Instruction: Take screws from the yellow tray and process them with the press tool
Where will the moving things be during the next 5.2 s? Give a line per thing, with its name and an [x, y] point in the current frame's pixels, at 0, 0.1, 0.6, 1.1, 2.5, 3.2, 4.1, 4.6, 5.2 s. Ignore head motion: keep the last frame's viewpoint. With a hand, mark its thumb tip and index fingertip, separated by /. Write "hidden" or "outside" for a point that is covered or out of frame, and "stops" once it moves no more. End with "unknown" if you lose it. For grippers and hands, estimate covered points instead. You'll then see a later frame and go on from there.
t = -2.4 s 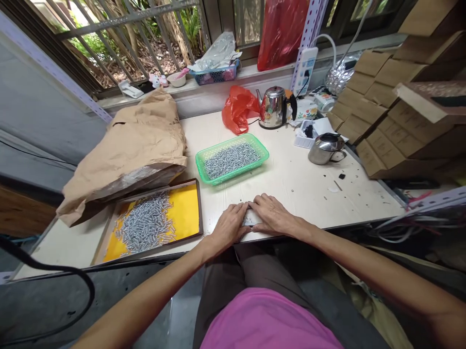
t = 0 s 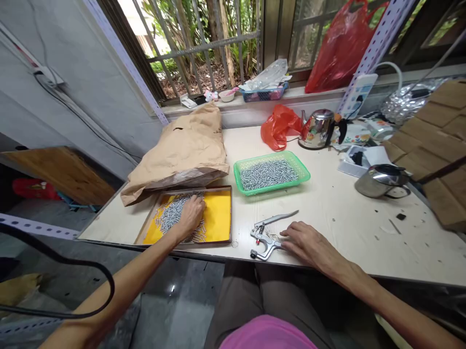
silver press pliers: [268, 238] [268, 238] [274, 233] [274, 232] [274, 233] [276, 233] [285, 232] [272, 234] [274, 231]
left hand: [203, 206]/[204, 211] [209, 205]/[210, 208] [248, 242]/[249, 247] [267, 238]/[263, 241] [272, 245]/[260, 253] [266, 243]/[258, 254] [287, 238]/[286, 232] [314, 276]/[314, 253] [314, 297]/[309, 263]
right hand: [285, 242]/[282, 239] [291, 250]/[287, 246] [298, 242]/[298, 244] [298, 241]/[299, 244] [293, 248]/[284, 211] [293, 244]/[292, 223] [294, 237]/[292, 235] [296, 216]/[296, 215] [255, 244]/[257, 247]

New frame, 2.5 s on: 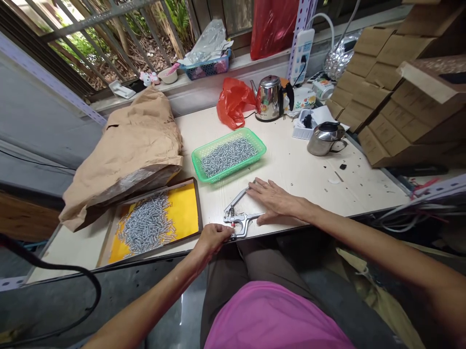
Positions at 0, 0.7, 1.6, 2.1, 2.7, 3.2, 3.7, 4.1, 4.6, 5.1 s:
silver press pliers: [240, 215] [242, 215] [250, 211] [238, 216] [239, 213] [236, 225] [236, 225] [236, 225] [237, 220] [239, 216]
small silver screw: hidden hidden hidden hidden hidden hidden hidden hidden [223, 224] [232, 230]
left hand: [238, 227]/[229, 237] [234, 227]/[228, 239] [252, 216]/[252, 210] [276, 242]/[274, 222] [278, 260]/[273, 232] [169, 212]/[174, 215] [166, 210]/[169, 214] [160, 207]/[163, 208] [225, 227]/[223, 231] [232, 229]/[231, 235]
right hand: [258, 223]/[246, 192] [258, 219]/[256, 201] [258, 213]/[257, 211] [258, 193]/[258, 192] [224, 230]/[227, 233] [209, 156]/[211, 157] [251, 210]/[247, 212] [254, 227]/[249, 227] [255, 222]/[255, 223] [256, 220]/[256, 221]

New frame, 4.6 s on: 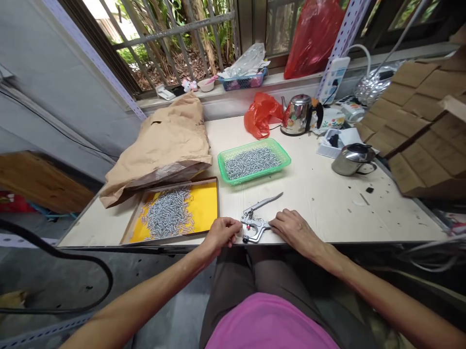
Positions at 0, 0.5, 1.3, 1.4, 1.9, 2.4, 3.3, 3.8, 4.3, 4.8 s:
silver press pliers: [257, 222] [259, 219] [259, 219] [259, 219] [268, 217] [270, 216] [254, 220] [253, 226] [255, 227] [253, 221]
small silver screw: [242, 224] [248, 232] [249, 231] [249, 231] hidden hidden hidden hidden hidden hidden
left hand: [244, 226]/[241, 231] [249, 231]/[247, 236] [252, 231]/[246, 238] [253, 231]/[246, 237] [268, 226]/[269, 209] [270, 220]/[266, 217] [295, 255]/[291, 230] [255, 266]/[253, 260] [186, 200]/[189, 202] [184, 194]/[185, 197]
right hand: [273, 227]/[272, 228] [274, 226]/[273, 228] [274, 232]/[267, 199] [274, 231]/[269, 202] [274, 227]/[272, 210] [276, 219]/[275, 217] [262, 203]/[261, 204] [234, 217]/[233, 221] [259, 192]/[252, 189] [271, 228]/[263, 227]

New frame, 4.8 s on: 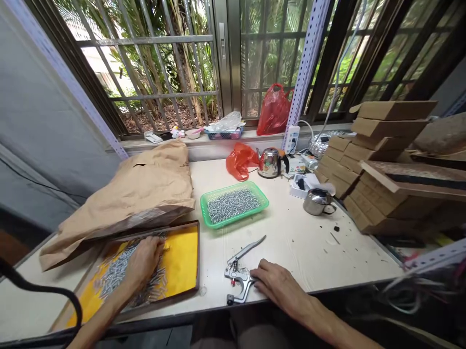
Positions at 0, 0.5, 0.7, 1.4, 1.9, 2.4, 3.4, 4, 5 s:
silver press pliers: [242, 273] [246, 275] [246, 273] [248, 269] [248, 269] [248, 268] [248, 269] [254, 261] [256, 264]
small silver screw: hidden [208, 270] [232, 281] [237, 286] [238, 286] [238, 286] [237, 285] hidden hidden
left hand: [165, 243]/[165, 246] [213, 274]/[208, 271] [237, 281]/[232, 285] [246, 285]/[232, 295] [246, 287]/[233, 295] [248, 288]/[233, 296] [247, 288]/[233, 296] [251, 274]/[249, 258] [259, 265]/[254, 263]
right hand: [261, 282]/[253, 280] [261, 286]/[253, 277] [264, 286]/[257, 281] [270, 280]/[263, 284] [272, 280]/[263, 282] [263, 281]/[258, 266] [267, 281]/[259, 251] [263, 278]/[263, 259] [265, 264]/[268, 262]

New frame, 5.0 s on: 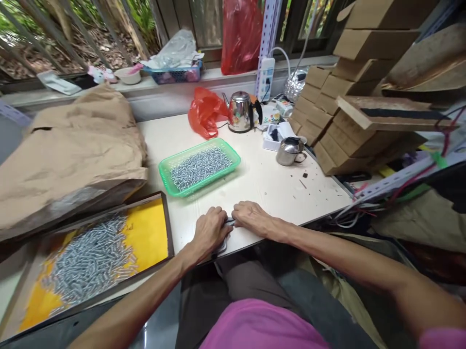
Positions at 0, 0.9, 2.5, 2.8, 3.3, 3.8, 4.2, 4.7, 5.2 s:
silver press pliers: [228, 225] [211, 235] [218, 237] stops
small silver screw: hidden hidden hidden hidden hidden [132, 241] [123, 258] [116, 265] [107, 259]
left hand: [230, 225]/[226, 224] [257, 255]/[250, 234] [120, 224]/[126, 224] [120, 228]/[127, 226] [129, 238]/[133, 240] [130, 244]/[133, 239] [120, 260]/[126, 254] [112, 266]/[126, 253] [106, 261]/[116, 254]
right hand: [236, 222]/[239, 221] [223, 210]/[223, 207] [252, 241]/[243, 231] [250, 237]/[243, 229] [250, 238]/[246, 231] [195, 235]/[190, 229] [111, 266]/[127, 264] [103, 272]/[128, 262] [131, 254]/[141, 255]

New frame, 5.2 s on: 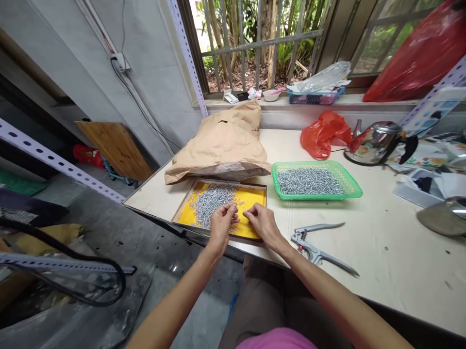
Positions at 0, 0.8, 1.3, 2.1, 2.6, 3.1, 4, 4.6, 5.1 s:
silver press pliers: [315, 248] [312, 237] [310, 238] [310, 242] [306, 239] [308, 240] [322, 247] [303, 239] [309, 236]
small silver screw: [235, 205] [301, 239] [303, 243] [303, 251] [303, 251] [299, 249] hidden hidden hidden
left hand: [239, 205]/[236, 205] [308, 244]/[300, 246] [309, 245]/[298, 249] [312, 256]/[295, 256] [316, 256]/[295, 256] [301, 243]/[293, 250] [329, 252]/[321, 244] [353, 289]/[349, 263] [363, 314]/[357, 275]
right hand: [244, 211]/[247, 216] [324, 254]/[313, 249] [342, 257]/[333, 249] [332, 260]/[330, 223] [330, 258]/[323, 223] [334, 257]/[324, 234] [336, 255]/[337, 252] [336, 233]/[332, 230] [291, 251]/[297, 255]

